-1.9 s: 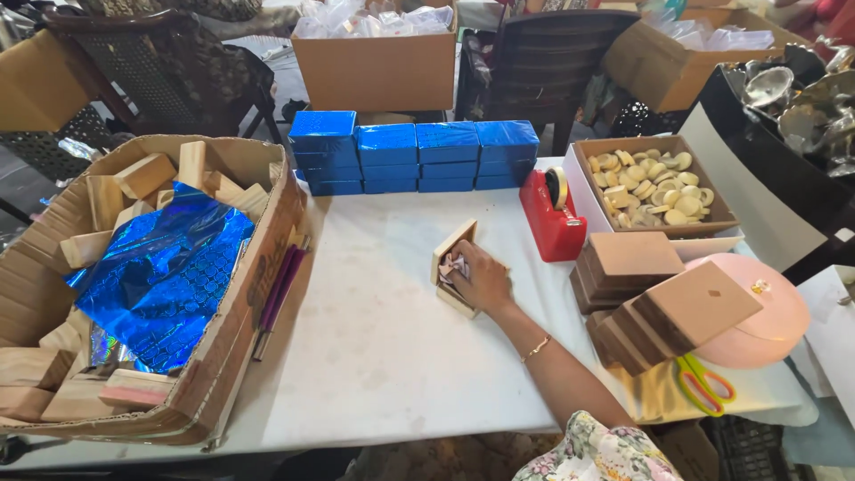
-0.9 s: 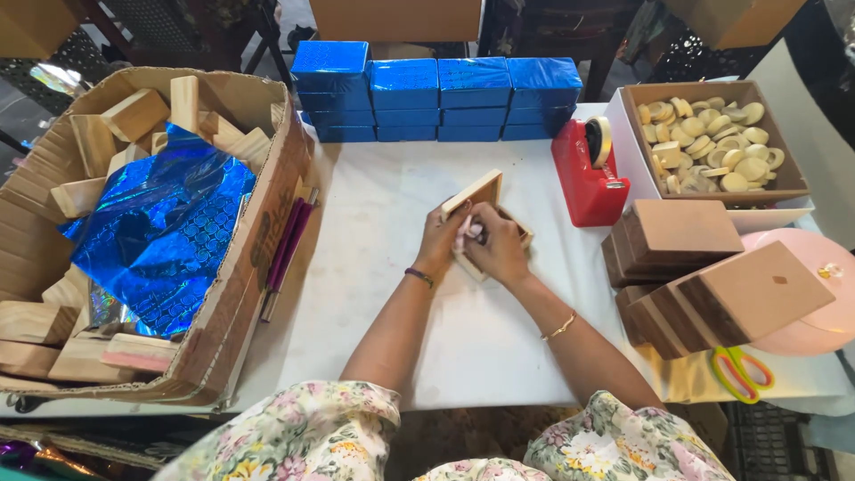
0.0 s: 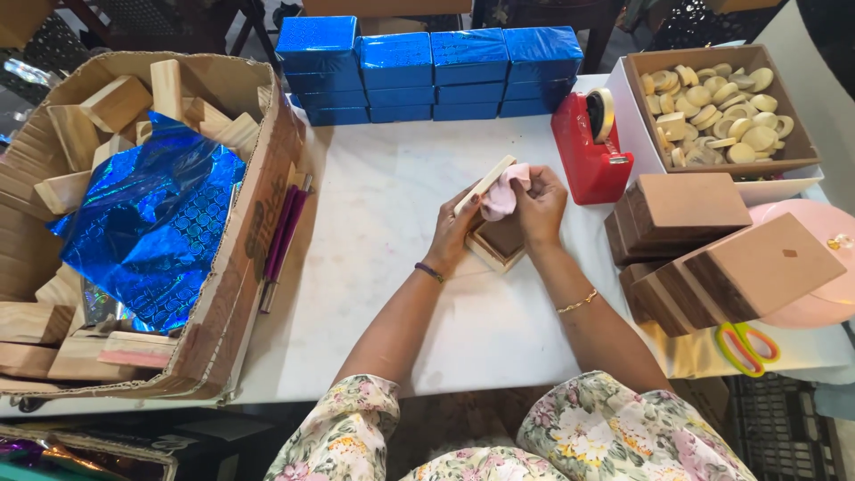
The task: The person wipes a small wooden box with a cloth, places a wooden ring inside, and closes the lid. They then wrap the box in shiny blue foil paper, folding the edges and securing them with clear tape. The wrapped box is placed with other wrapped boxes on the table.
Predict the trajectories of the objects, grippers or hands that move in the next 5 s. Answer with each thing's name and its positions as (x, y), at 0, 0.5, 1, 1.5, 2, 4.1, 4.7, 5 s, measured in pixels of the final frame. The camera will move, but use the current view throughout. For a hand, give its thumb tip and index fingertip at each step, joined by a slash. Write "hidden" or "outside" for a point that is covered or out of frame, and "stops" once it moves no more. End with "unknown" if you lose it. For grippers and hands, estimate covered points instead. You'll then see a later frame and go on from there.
small hinged wooden box: (492, 219) (492, 215) (489, 213) (489, 216) (484, 220) (487, 205) (496, 195) (505, 183)
pale pink cloth: (502, 194) (496, 196) (481, 223) (478, 227) (489, 228) (494, 215) (497, 213) (496, 206)
right hand: (510, 177)/(515, 173) (502, 192)/(509, 183) (493, 204)/(492, 199) (480, 208)/(479, 204) (493, 223)/(486, 208) (502, 207)/(501, 198) (504, 206)/(504, 195) (496, 207)/(489, 194)

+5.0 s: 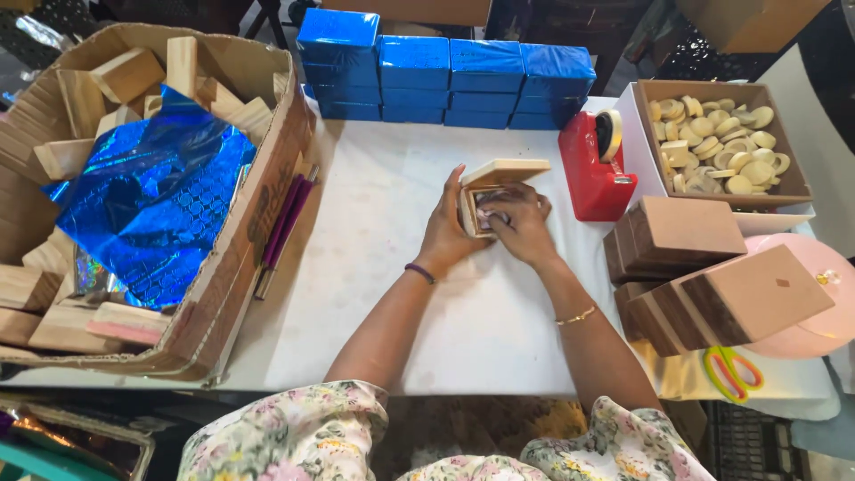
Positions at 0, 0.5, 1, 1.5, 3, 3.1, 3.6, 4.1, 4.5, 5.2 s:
small hinged wooden box: (500, 195) (500, 197) (484, 205) (497, 202) (508, 211) (505, 209) (475, 205) (487, 211) stops
pale pink cloth: (489, 216) (489, 217) (474, 227) (487, 223) hidden hidden (460, 249) (482, 230) (497, 216) hidden
left hand: (495, 239)/(459, 162) (494, 240)/(459, 165) (457, 193)/(464, 189) (475, 196)/(472, 193) (488, 212)/(476, 194) (484, 210)/(475, 193) (462, 199)/(460, 203) (469, 206)/(468, 199) (474, 207)/(479, 206) (473, 214)/(476, 201)
right hand: (489, 217)/(484, 205) (488, 214)/(486, 201) (470, 225)/(469, 216) (498, 208)/(499, 197) (482, 232)/(478, 209) (480, 233)/(477, 206) (470, 234)/(461, 223) (485, 228)/(490, 223) (498, 215)/(506, 210) (503, 223)/(501, 220)

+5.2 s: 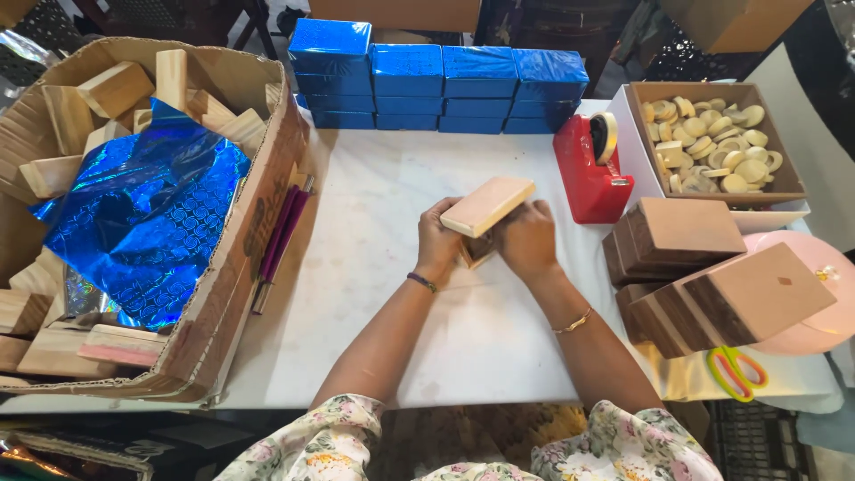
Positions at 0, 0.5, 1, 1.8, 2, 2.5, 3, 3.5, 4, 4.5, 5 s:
small hinged wooden box: (486, 216) (499, 213) (492, 213) (481, 217) (478, 216) (475, 216) (474, 211) (483, 213) (484, 212) (496, 211) (506, 219)
pale pink cloth: hidden hidden hidden (479, 233) (465, 247) (478, 234) (469, 246) (474, 247) (475, 247) (474, 251) (473, 256)
right hand: (500, 224)/(498, 221) (489, 219)/(492, 208) (481, 237)/(479, 223) (483, 229)/(486, 218) (471, 241)/(467, 224) (493, 233)/(481, 229) (480, 245)/(470, 229) (482, 231)/(483, 218) (487, 246)/(475, 236) (498, 226)/(497, 219) (486, 228)/(483, 220)

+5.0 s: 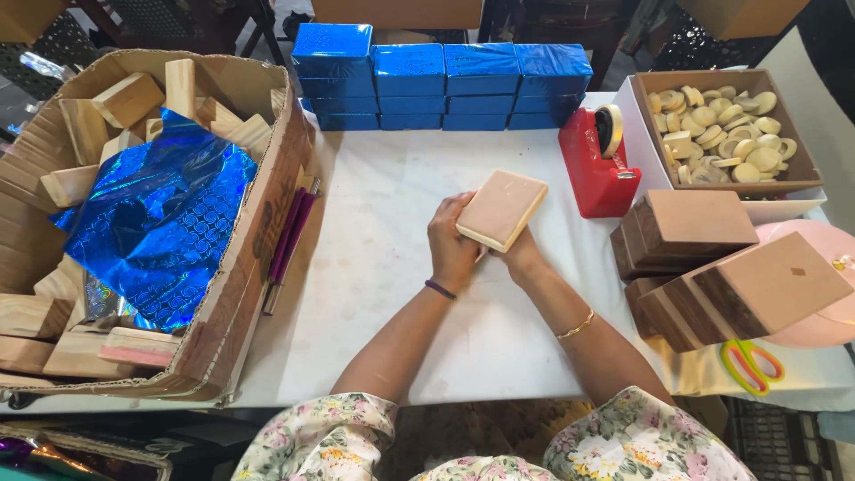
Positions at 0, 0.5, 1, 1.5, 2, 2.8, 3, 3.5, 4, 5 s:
small hinged wooden box: (501, 212) (481, 206) (449, 202) (450, 204) (458, 211) (467, 186) (454, 186) (446, 183) (438, 180) (474, 191)
pale pink cloth: (471, 250) (470, 255) (448, 255) (461, 252) (501, 205) (456, 228) (456, 236) (454, 236) (461, 226) (479, 228)
left hand: (476, 218)/(474, 191) (465, 208)/(459, 186) (427, 204)/(433, 186) (435, 199)/(436, 189) (448, 198)/(453, 190) (448, 194)/(447, 178) (443, 193)/(436, 173) (438, 191)/(431, 172) (417, 185)/(416, 172) (464, 215)/(474, 199)
right hand: (483, 223)/(480, 214) (475, 245)/(469, 237) (470, 253)/(451, 238) (477, 250)/(461, 237) (504, 205)/(504, 198) (466, 231)/(461, 213) (466, 232)/(459, 219) (466, 237)/(457, 217) (472, 234)/(459, 219) (486, 230)/(492, 212)

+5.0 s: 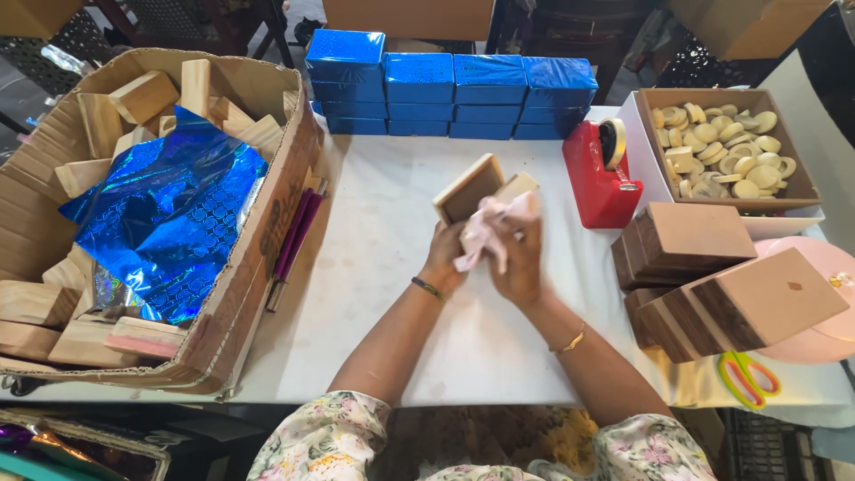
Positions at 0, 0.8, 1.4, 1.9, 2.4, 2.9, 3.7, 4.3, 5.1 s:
small hinged wooden box: (484, 198) (477, 197) (503, 205) (482, 189) (496, 208) (490, 215) (461, 190) (455, 190) (466, 230)
pale pink cloth: (489, 232) (485, 236) (474, 253) (455, 260) (536, 210) (541, 235) (482, 239) (483, 249) (516, 219)
left hand: (474, 220)/(483, 205) (467, 217)/(478, 207) (478, 221)/(495, 211) (466, 217)/(487, 204) (488, 225)/(487, 204) (476, 209)/(478, 196) (457, 204)/(458, 194) (441, 188)/(443, 182) (597, 187)/(605, 163)
right hand: (496, 235)/(502, 217) (477, 250)/(474, 228) (485, 241)/(484, 218) (466, 260)/(454, 242) (541, 200)/(547, 170) (536, 217)/(523, 196) (502, 221)/(483, 211) (503, 217)/(489, 217) (525, 195)/(524, 184)

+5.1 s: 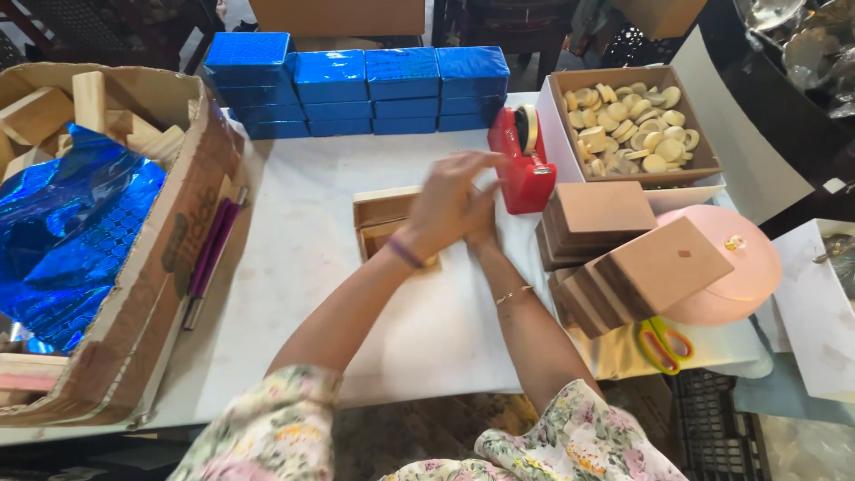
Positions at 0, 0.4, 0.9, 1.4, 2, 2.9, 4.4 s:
small hinged wooden box: (391, 230) (391, 230) (391, 230) (391, 230) (405, 214) (413, 214) (413, 214)
pale pink cloth: (439, 217) (454, 198) (460, 187) (449, 197) (447, 195) (467, 179) (415, 218)
wooden ring: hidden hidden hidden (431, 162) (357, 192) (356, 181) (332, 194)
left hand: (493, 183)/(497, 159) (606, 129)/(618, 120) (610, 99)/(623, 88) (426, 170)/(434, 144) (350, 188)/(358, 177) (361, 181)/(349, 155) (382, 207)/(390, 182)
right hand: (450, 191)/(451, 181) (453, 182)/(446, 182) (454, 174)/(447, 183) (457, 181)/(452, 183) (432, 191)/(443, 179) (472, 182)/(488, 162) (419, 228)/(406, 212)

